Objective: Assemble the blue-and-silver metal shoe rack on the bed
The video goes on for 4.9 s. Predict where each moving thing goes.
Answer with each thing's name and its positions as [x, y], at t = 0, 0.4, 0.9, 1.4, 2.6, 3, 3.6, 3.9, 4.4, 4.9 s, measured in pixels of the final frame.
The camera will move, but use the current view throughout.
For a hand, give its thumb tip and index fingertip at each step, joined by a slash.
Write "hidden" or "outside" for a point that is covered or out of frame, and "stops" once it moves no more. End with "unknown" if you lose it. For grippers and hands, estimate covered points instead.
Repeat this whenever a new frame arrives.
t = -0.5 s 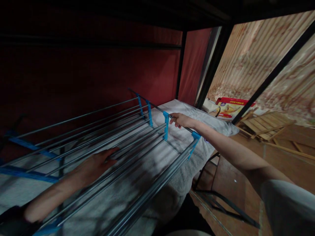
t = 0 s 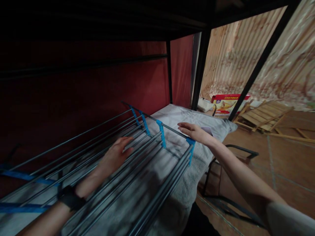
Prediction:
blue-and-silver metal shoe rack: [103, 167] [110, 159] [114, 157] [111, 161] [111, 162] [112, 161] [120, 156] stops
left hand: [132, 147]/[133, 139] [154, 125]/[159, 117] [154, 126]/[158, 118] [155, 135]/[157, 132] [166, 128]/[164, 131] [166, 129]/[164, 130] [151, 133]/[151, 128] [153, 123]/[158, 114] [158, 126]/[158, 128] [157, 126]/[159, 128]
right hand: [177, 130]/[174, 126] [182, 139]/[179, 136] [185, 141]/[181, 137] [187, 142]/[184, 139] [159, 118]/[159, 126] [158, 119]/[158, 126] [199, 138]/[189, 139] [188, 139]/[182, 138] stops

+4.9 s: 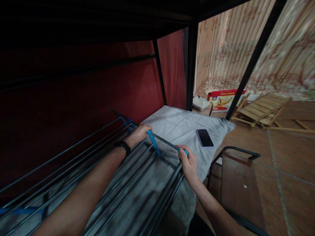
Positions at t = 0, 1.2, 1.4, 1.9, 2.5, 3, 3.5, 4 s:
blue-and-silver metal shoe rack: [102, 180] [102, 181] [102, 181] [103, 178] [108, 166] [109, 166] [109, 169] [106, 172]
left hand: [148, 136]/[150, 137] [149, 136]/[151, 137] [149, 136]/[152, 138] [148, 133]/[149, 135] [152, 132]/[149, 136] [151, 132]/[150, 134] [151, 130]/[149, 133] [143, 131]/[149, 127]
right hand: [179, 150]/[174, 150] [179, 149]/[174, 149] [179, 149]/[175, 150] [191, 146]/[177, 151] [186, 146]/[174, 153] [185, 143]/[175, 153] [184, 143]/[174, 152] [191, 144]/[178, 152]

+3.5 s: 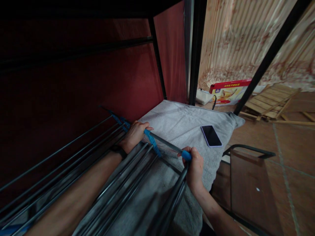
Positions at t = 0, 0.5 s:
left hand: [151, 130]/[149, 133] [142, 131]/[149, 125]
right hand: [194, 147]/[180, 158] [203, 149]/[186, 157]

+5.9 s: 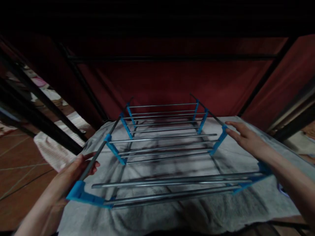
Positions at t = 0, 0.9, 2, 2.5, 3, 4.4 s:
blue-and-silver metal shoe rack: [165, 146] [166, 155] [165, 157] [162, 148] [172, 148] [178, 143]
left hand: [88, 154]/[94, 155] [82, 175]/[102, 174] [56, 188]/[92, 176] unknown
right hand: [225, 131]/[223, 126] [129, 192]/[124, 195] [131, 227]/[123, 223] [158, 191]/[152, 185] [202, 181]/[190, 178] [254, 173]/[253, 162]

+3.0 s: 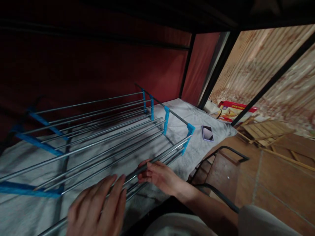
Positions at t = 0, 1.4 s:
blue-and-silver metal shoe rack: [111, 147] [122, 139]
left hand: [128, 191]/[132, 175] [136, 173]/[144, 161]
right hand: [148, 164]/[141, 167] [187, 137]/[186, 130]

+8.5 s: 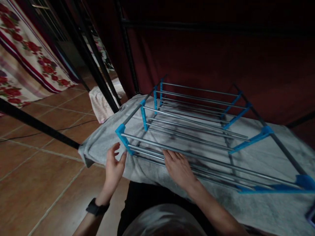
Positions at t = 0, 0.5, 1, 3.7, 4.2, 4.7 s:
left hand: [126, 151]/[121, 145] [131, 146]/[130, 145] [130, 143]/[130, 145] [114, 129]/[133, 132] [119, 137]/[127, 139] [133, 157]/[134, 151]
right hand: [167, 160]/[162, 152] [165, 158]/[155, 151] [165, 158]/[155, 150] [300, 191]/[290, 177] unknown

